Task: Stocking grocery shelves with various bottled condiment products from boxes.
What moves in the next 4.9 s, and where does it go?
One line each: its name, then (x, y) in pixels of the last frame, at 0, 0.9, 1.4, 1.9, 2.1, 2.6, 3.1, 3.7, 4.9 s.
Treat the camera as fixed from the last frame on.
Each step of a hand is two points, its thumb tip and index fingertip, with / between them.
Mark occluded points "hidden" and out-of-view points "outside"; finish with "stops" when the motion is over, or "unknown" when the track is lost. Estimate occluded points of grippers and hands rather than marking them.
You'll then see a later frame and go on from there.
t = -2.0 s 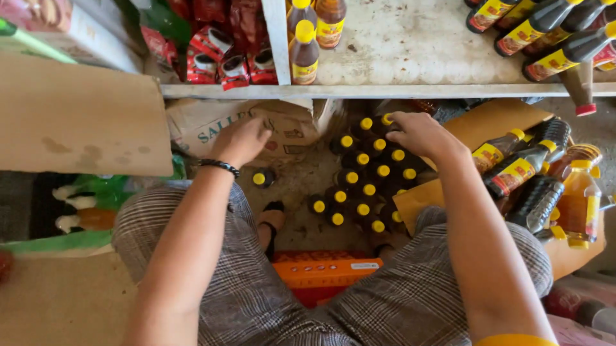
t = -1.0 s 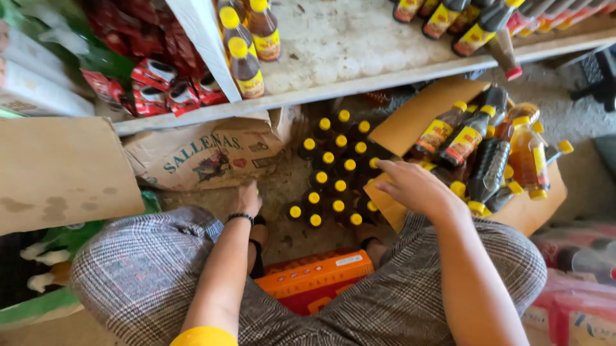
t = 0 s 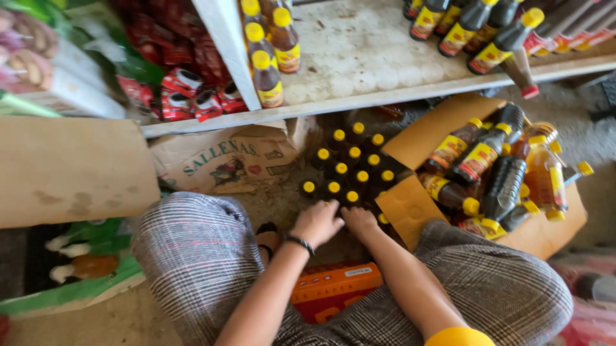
amber sauce bottle with yellow cap: hidden (384, 216) (375, 225) (378, 234) (378, 235) (369, 231) (335, 122) (303, 81) (296, 71)
left hand: (341, 222)/(332, 213) (172, 204)/(177, 182) (220, 184)/(220, 171) (203, 200)/(203, 185) (218, 195)/(219, 181) (322, 180)/(323, 167) (326, 111)/(335, 90) (302, 96)/(301, 87) (293, 92)/(297, 91)
right hand: (347, 226)/(346, 212) (395, 214)/(404, 192) (381, 219)/(396, 200) (385, 230)/(397, 209) (384, 232)/(395, 210) (383, 220)/(389, 195) (339, 109)/(342, 89) (310, 67)/(301, 48) (297, 88)/(307, 66)

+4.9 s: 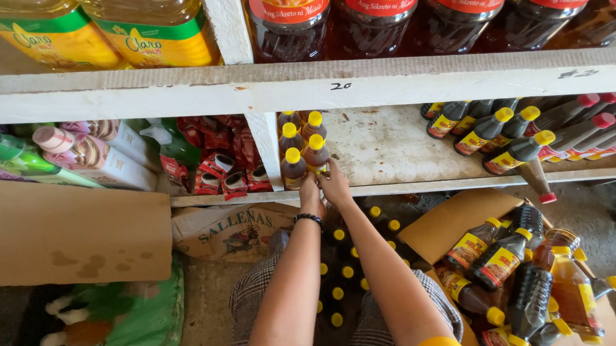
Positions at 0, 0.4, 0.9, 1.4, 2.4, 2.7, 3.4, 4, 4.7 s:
right hand: (317, 174)/(328, 155) (319, 175)/(326, 161) (316, 181)/(323, 161) (313, 177)/(315, 159) stops

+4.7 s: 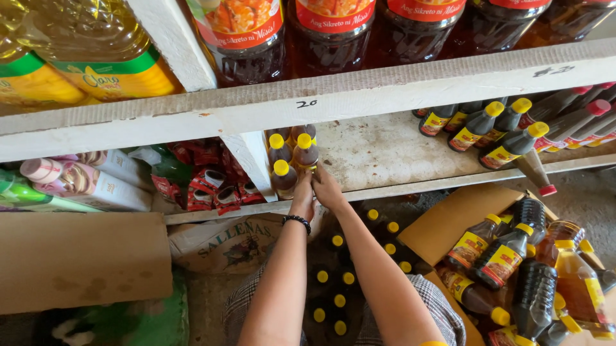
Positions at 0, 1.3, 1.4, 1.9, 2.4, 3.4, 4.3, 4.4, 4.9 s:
amber sauce bottle with yellow cap: (306, 154) (308, 148) (307, 151) (307, 138) stops
left hand: (307, 170)/(309, 166) (310, 169)/(312, 163) (315, 167)/(318, 165) (328, 210)/(321, 194) (354, 241)/(346, 228) (351, 227)/(344, 204) (348, 217)/(339, 206) (349, 218)/(339, 204) (345, 222)/(341, 204)
right hand: (311, 177)/(310, 159) (314, 175)/(312, 155) (319, 172)/(316, 159) (371, 216)/(368, 196) (440, 256)/(435, 239) (414, 233)/(418, 230) (366, 211)/(360, 195) (355, 215)/(351, 197) (349, 211)/(345, 198)

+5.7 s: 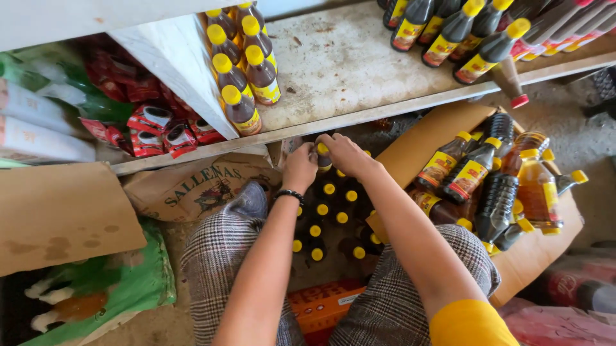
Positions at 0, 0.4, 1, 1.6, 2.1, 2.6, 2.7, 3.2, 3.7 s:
amber sauce bottle with yellow cap: (322, 157) (307, 141) (275, 117) (272, 119) (271, 117) (274, 114) stops
left hand: (314, 152)/(314, 146) (297, 127)/(300, 122) (271, 125)/(270, 99) (272, 131)/(266, 99) (274, 134)/(264, 99) (279, 133)/(264, 99) (278, 132)/(263, 98) (284, 128)/(274, 117) (281, 130)/(278, 121)
right hand: (323, 155)/(319, 141) (310, 138)/(304, 116) (279, 116)/(268, 93) (275, 114)/(256, 94) (275, 112)/(257, 92) (277, 113)/(268, 74) (280, 114)/(272, 74) (287, 132)/(295, 111) (286, 135)/(291, 115)

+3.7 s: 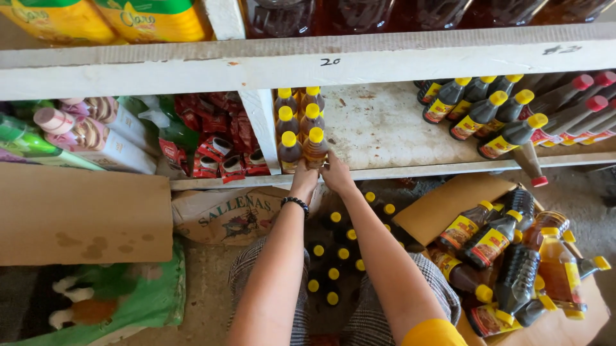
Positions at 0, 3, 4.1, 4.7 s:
amber sauce bottle with yellow cap: hidden (373, 184) (360, 182) (359, 188)
left hand: (317, 162)/(315, 155) outside/(172, 343) (355, 186)/(351, 186) (347, 176)/(347, 184)
right hand: (321, 167)/(326, 151) (450, 206)/(457, 188) (362, 189)/(361, 177) (362, 192)/(361, 184)

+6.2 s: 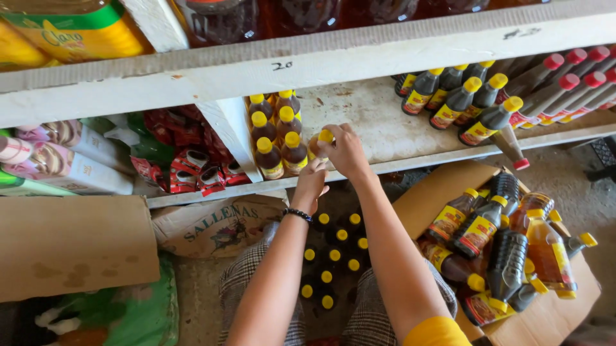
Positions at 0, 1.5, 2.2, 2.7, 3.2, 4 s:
amber sauce bottle with yellow cap: (321, 147) (310, 138) (307, 141) hidden hidden (316, 110)
left hand: (326, 172)/(328, 159) (314, 155)/(315, 150) (311, 153)/(310, 147) (310, 152)/(307, 147) (312, 148)/(310, 143) (342, 199)/(333, 193)
right hand: (321, 143)/(326, 127) (316, 159)/(313, 148) (313, 157)/(312, 144) (311, 157)/(310, 142) (313, 154)/(311, 141) (354, 178)/(350, 171)

